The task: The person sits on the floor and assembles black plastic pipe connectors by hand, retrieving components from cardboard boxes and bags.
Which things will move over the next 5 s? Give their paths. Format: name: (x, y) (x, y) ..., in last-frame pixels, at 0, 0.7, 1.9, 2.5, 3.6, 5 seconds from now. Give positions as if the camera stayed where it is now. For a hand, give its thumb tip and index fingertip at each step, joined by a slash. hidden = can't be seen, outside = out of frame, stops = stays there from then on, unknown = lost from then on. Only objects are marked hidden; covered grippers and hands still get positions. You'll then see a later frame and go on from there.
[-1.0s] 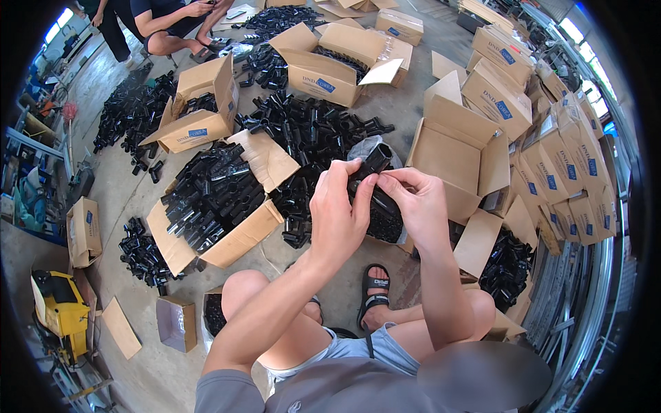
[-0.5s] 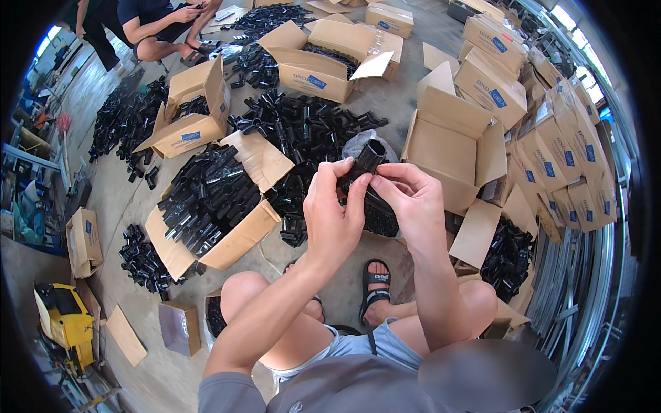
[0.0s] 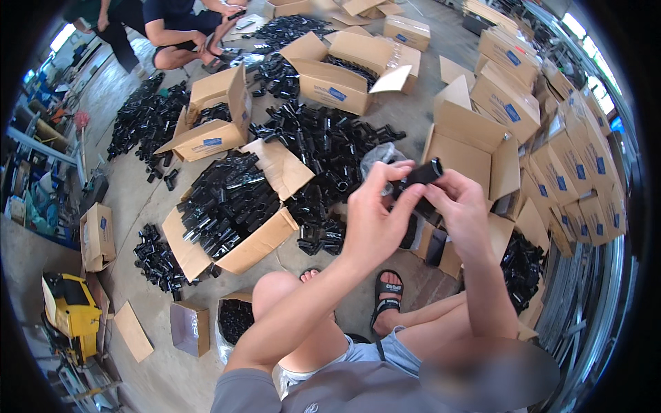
black plastic pipe connector: (418, 178) (435, 168) (449, 175) (450, 175) (455, 176) (429, 172)
left hand: (418, 186)/(406, 174) (435, 180)/(426, 163) (448, 185)/(441, 168) (449, 187)/(442, 168) (453, 187)/(444, 170) (435, 185)/(424, 171)
right hand: (425, 188)/(422, 183) (444, 179)/(443, 176) (456, 181)/(453, 178) (459, 181)/(452, 179) (463, 181)/(457, 177) (444, 186)/(443, 179)

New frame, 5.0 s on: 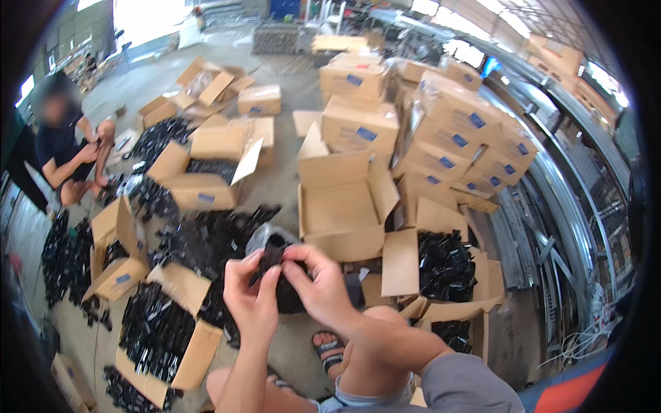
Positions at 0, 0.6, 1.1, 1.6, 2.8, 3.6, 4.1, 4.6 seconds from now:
black plastic pipe connector: (271, 257) (288, 247) (269, 251) (275, 251) (270, 257) (280, 250) stops
left hand: (280, 265)/(263, 260) (284, 263)/(273, 255) (260, 263)/(253, 255) (259, 262)/(254, 250) (266, 260)/(261, 242) (280, 259)/(269, 243) (289, 259)/(278, 241) (282, 258)/(269, 241)
right hand: (290, 262)/(289, 255) (300, 261)/(301, 253) (293, 260)/(294, 254) (298, 263)/(303, 257) (290, 262)/(291, 258) (292, 262)/(290, 256) (301, 256)/(298, 254) (300, 251)/(295, 253)

